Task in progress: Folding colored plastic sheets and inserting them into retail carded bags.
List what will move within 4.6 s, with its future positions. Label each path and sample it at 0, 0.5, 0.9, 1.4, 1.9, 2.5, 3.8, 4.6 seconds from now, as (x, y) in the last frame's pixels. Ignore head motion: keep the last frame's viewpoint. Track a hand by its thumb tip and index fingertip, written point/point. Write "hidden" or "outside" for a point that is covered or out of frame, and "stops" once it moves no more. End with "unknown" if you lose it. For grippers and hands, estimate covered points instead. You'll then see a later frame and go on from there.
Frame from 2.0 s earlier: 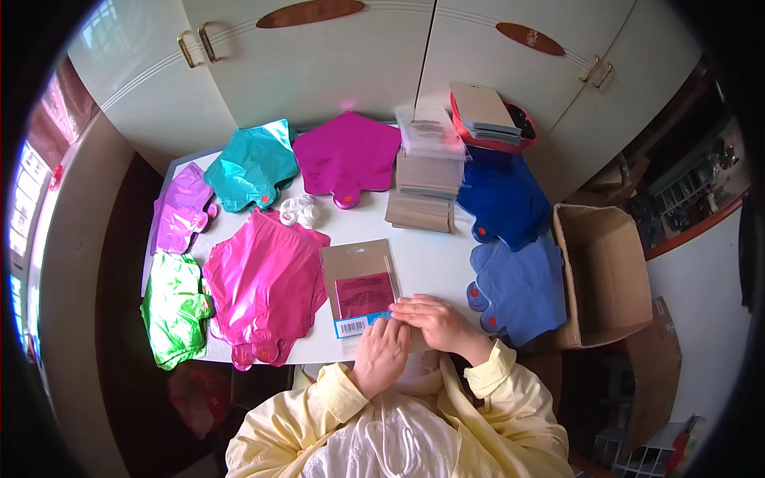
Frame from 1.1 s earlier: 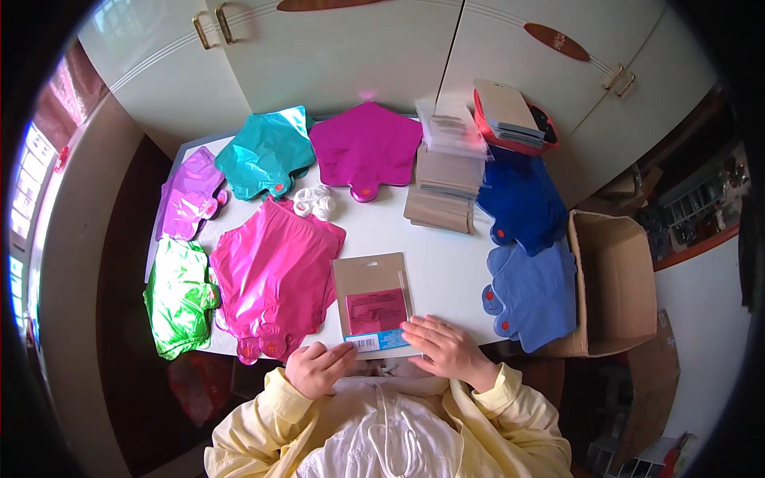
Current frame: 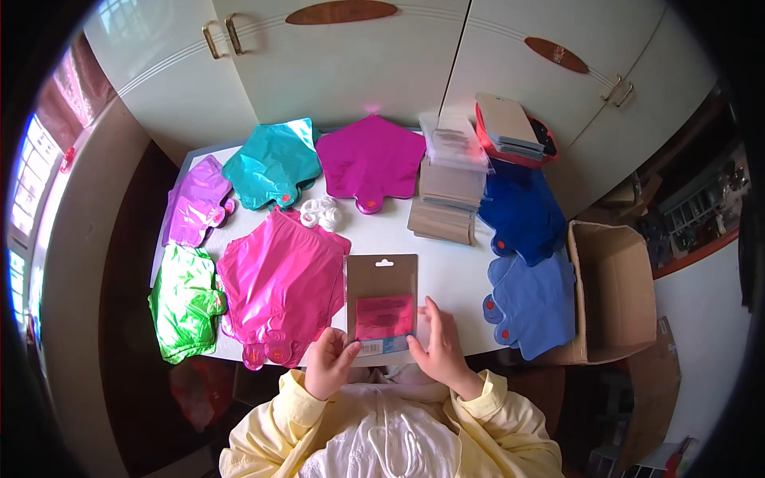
carded retail bag with folded pink foil: (382, 305) (378, 305) (375, 307) (402, 302) (629, 280) hidden hidden hidden
left hand: (360, 345)/(347, 345) (354, 348)/(340, 349) (350, 349)/(337, 346) (369, 343)/(357, 344) (391, 334)/(397, 341) (346, 349)/(352, 341) (254, 377)/(253, 372) (250, 379)/(252, 380)
right hand: (414, 332)/(428, 298) (419, 341)/(423, 315) (424, 343)/(413, 339) (432, 341)/(429, 334) (633, 313)/(630, 313) (600, 315)/(608, 305) (263, 324)/(269, 319) (262, 313)/(275, 312)

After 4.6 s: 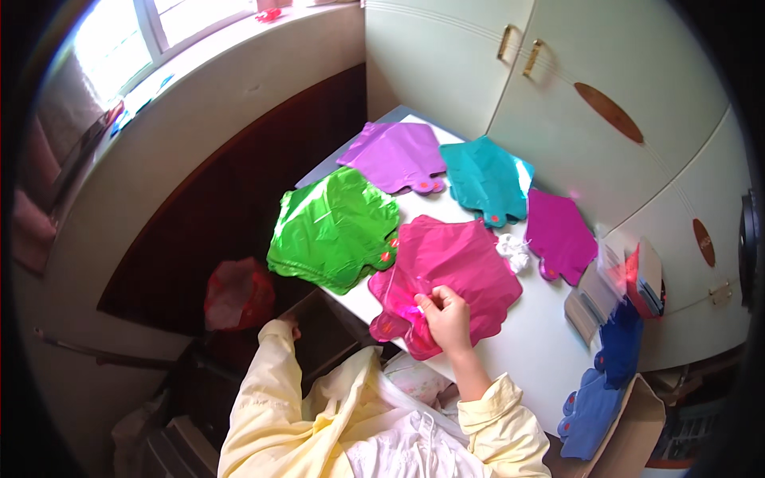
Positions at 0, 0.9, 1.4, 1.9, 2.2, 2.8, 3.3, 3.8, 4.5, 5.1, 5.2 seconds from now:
pink foil star sheet: (452, 277) (456, 279) (469, 277) (587, 300) (639, 314) (529, 359) (537, 360) (593, 410) stops
light blue foil star sheet: (589, 413) (589, 413) (589, 413) (589, 413) (589, 413) (589, 413) (589, 413) (595, 418) (606, 420) stops
left hand: (297, 324)/(297, 325) (332, 331)/(327, 344) (411, 323)/(420, 285) (404, 340)/(419, 283) (392, 336)/(411, 283) (466, 375)/(492, 355) (481, 377)/(513, 350) (591, 283)/(608, 270) (570, 392)/(584, 391) (566, 399)/(571, 396) (567, 398)/(571, 395)
right hand: (418, 295)/(427, 302) (423, 297)/(432, 304) (440, 293)/(437, 282) (657, 304)/(648, 282) (629, 434)/(630, 417) (514, 386)/(527, 372) (580, 337)/(581, 335) (568, 397)/(575, 402) (579, 394)/(577, 400) (592, 419)/(593, 425) (594, 424)/(596, 430)

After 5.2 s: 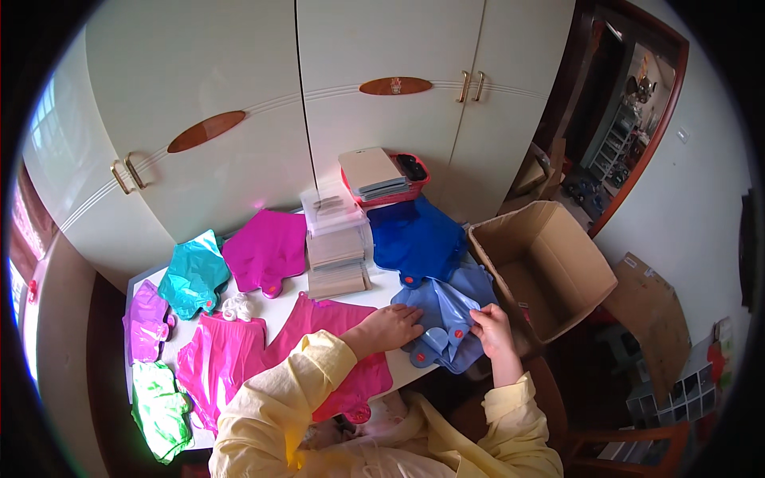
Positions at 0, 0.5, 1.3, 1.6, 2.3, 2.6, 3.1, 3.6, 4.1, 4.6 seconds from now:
light blue foil star sheet: (461, 307) (464, 312) (449, 312) (448, 310) (444, 310) (444, 310) (444, 310) (452, 309) (456, 293) (455, 301)
dark blue foil star sheet: (417, 241) (417, 241) (417, 233) (414, 233) (419, 224) (414, 225) (407, 235) stops
left hand: (410, 333)/(413, 326) (416, 328)/(421, 320) (412, 267)/(411, 265) (412, 265)/(412, 260) (406, 246)/(407, 241) (409, 243)/(411, 232) (398, 268)/(399, 265) (384, 313)/(383, 313) (439, 235)/(440, 231) (439, 241)/(432, 240)
right hand: (472, 310)/(481, 311) (450, 317)/(455, 316) (472, 309)/(468, 301) (466, 308)/(463, 302) (432, 265)/(431, 260) (400, 265)/(401, 265) (391, 314)/(392, 302) (399, 322)/(410, 318) (394, 326)/(401, 329) (400, 322)/(405, 324)

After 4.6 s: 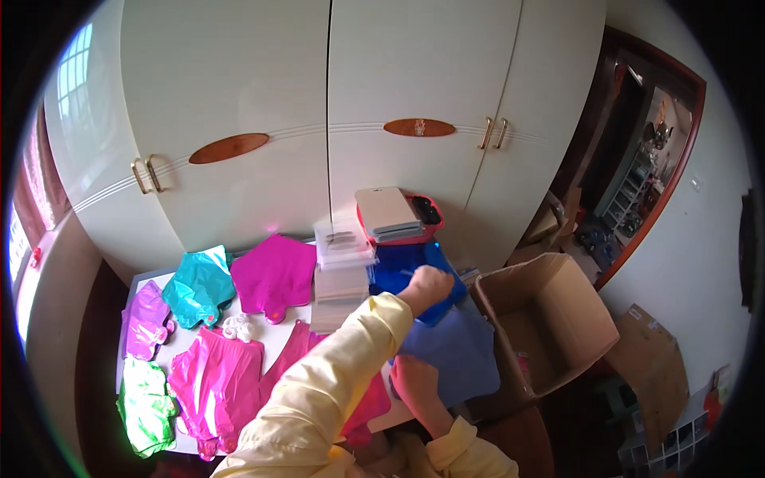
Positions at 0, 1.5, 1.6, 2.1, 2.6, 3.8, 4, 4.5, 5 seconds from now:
light blue foil star sheet: (452, 353) (455, 359) (458, 359) (503, 364) (518, 276) (433, 289) (437, 286) (491, 303) (335, 184)
dark blue foil star sheet: (412, 275) (412, 275) (412, 275) (412, 275) (412, 275) (389, 262) (392, 267) (488, 264) (342, 130)
left hand: (444, 288)/(438, 286) (393, 369)/(402, 356) (395, 374)/(408, 357) (397, 386)/(426, 377) (391, 376)/(410, 364) (383, 301)/(392, 273) (387, 307)/(395, 272) (395, 314)/(407, 306) (259, 265)/(268, 251)
right hand: (396, 364)/(401, 366) (406, 356)/(411, 361) (417, 355)/(419, 359) (549, 363)/(540, 356) (470, 262)/(474, 254) (390, 291)/(397, 293) (397, 285)/(400, 287) (522, 258)/(532, 260) (322, 221)/(325, 225)

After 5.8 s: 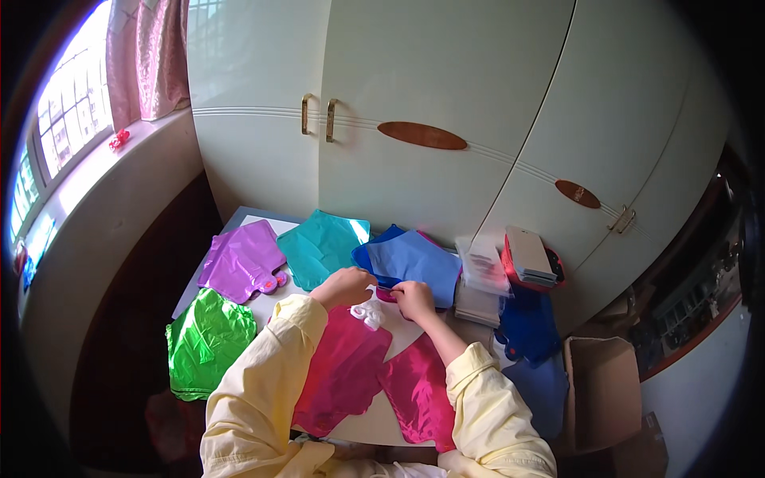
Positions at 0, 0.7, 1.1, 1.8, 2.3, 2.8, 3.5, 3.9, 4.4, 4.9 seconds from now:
light blue foil star sheet: (415, 265) (412, 265) (412, 265) (422, 263) (420, 219) (382, 230) (328, 246) (329, 243) (343, 208) (369, 146)
dark blue foil star sheet: (369, 249) (367, 250) (373, 248) (383, 252) (419, 209) (526, 173) (279, 241) (288, 232) (364, 191) (301, 210)
magenta foil star sheet: (387, 293) (386, 295) (387, 293) (390, 289) (419, 255) (510, 230) (368, 253) (308, 262) (345, 200) (400, 133)
teal foil star sheet: (320, 247) (320, 247) (320, 247) (320, 247) (320, 247) (320, 247) (320, 247) (315, 275) (343, 240) (385, 185)
left hand: (367, 291)/(375, 284) (373, 296)/(381, 287) (376, 294)/(382, 284) (382, 298)/(382, 294) (393, 301)/(402, 293) (408, 308)/(414, 296) (287, 293)/(285, 285) (305, 290)/(302, 280) (316, 298)/(328, 282) (313, 299)/(325, 282)
right hand: (393, 292)/(394, 290) (392, 292)/(393, 290) (390, 295)/(392, 290) (393, 284)/(396, 286) (440, 250)/(448, 245) (527, 188)/(513, 183) (317, 285)/(316, 280) (322, 274)/(324, 270) (380, 225)/(382, 230) (425, 146)/(434, 147)

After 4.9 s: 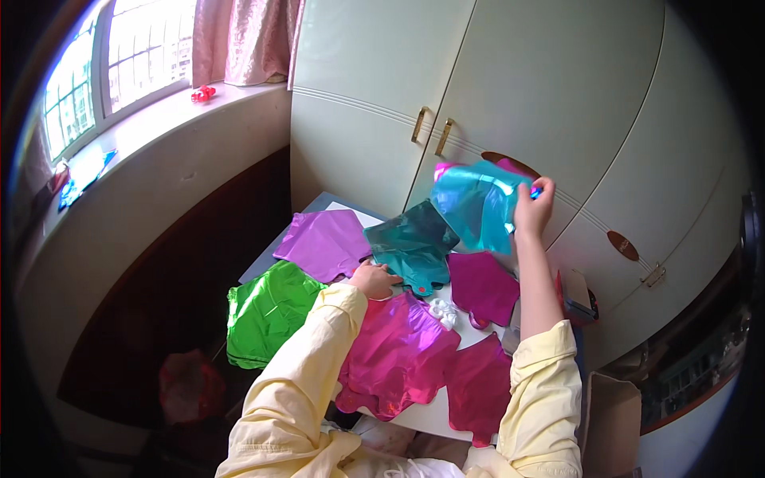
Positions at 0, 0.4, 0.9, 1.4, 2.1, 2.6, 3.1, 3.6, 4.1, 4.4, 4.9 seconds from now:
light blue foil star sheet: (496, 172) (549, 123) (321, 224) (327, 234) (335, 222) (364, 199) (405, 167) (313, 301) (309, 303) stops
dark blue foil star sheet: (399, 210) (345, 215) (275, 224) (281, 232) (298, 214) (288, 238) (276, 265) (264, 297) (256, 305) (252, 311) (254, 316)
magenta foil star sheet: (508, 166) (536, 120) (277, 203) (289, 214) (305, 228) hidden hidden hidden hidden hidden hidden
teal foil star sheet: (480, 206) (474, 175) (358, 212) (363, 227) (319, 239) (433, 148) hidden hidden hidden hidden hidden
light purple foil star sheet: (324, 243) (324, 243) (321, 254) (317, 266) (323, 258) (403, 177) (383, 201) (245, 290) (237, 307) (238, 316) (238, 327)
left hand: (388, 293)/(401, 280) (386, 288)/(391, 273) (301, 276)/(299, 259) (305, 270)/(303, 266) (317, 272)/(312, 269) (315, 274)/(313, 266) (298, 282)/(293, 266) (277, 349)/(279, 330) (238, 324)/(227, 308) (229, 326)/(213, 308) (263, 372)/(262, 365)
right hand: (526, 182)/(532, 185) (516, 136)/(501, 115) (334, 279)/(337, 275) (329, 271)/(329, 269) (334, 249)/(336, 250) (442, 178)/(438, 181) (386, 191)/(388, 186) (317, 357)/(317, 354) (318, 358)/(322, 357) (314, 365)/(313, 360) (308, 355)/(305, 353)

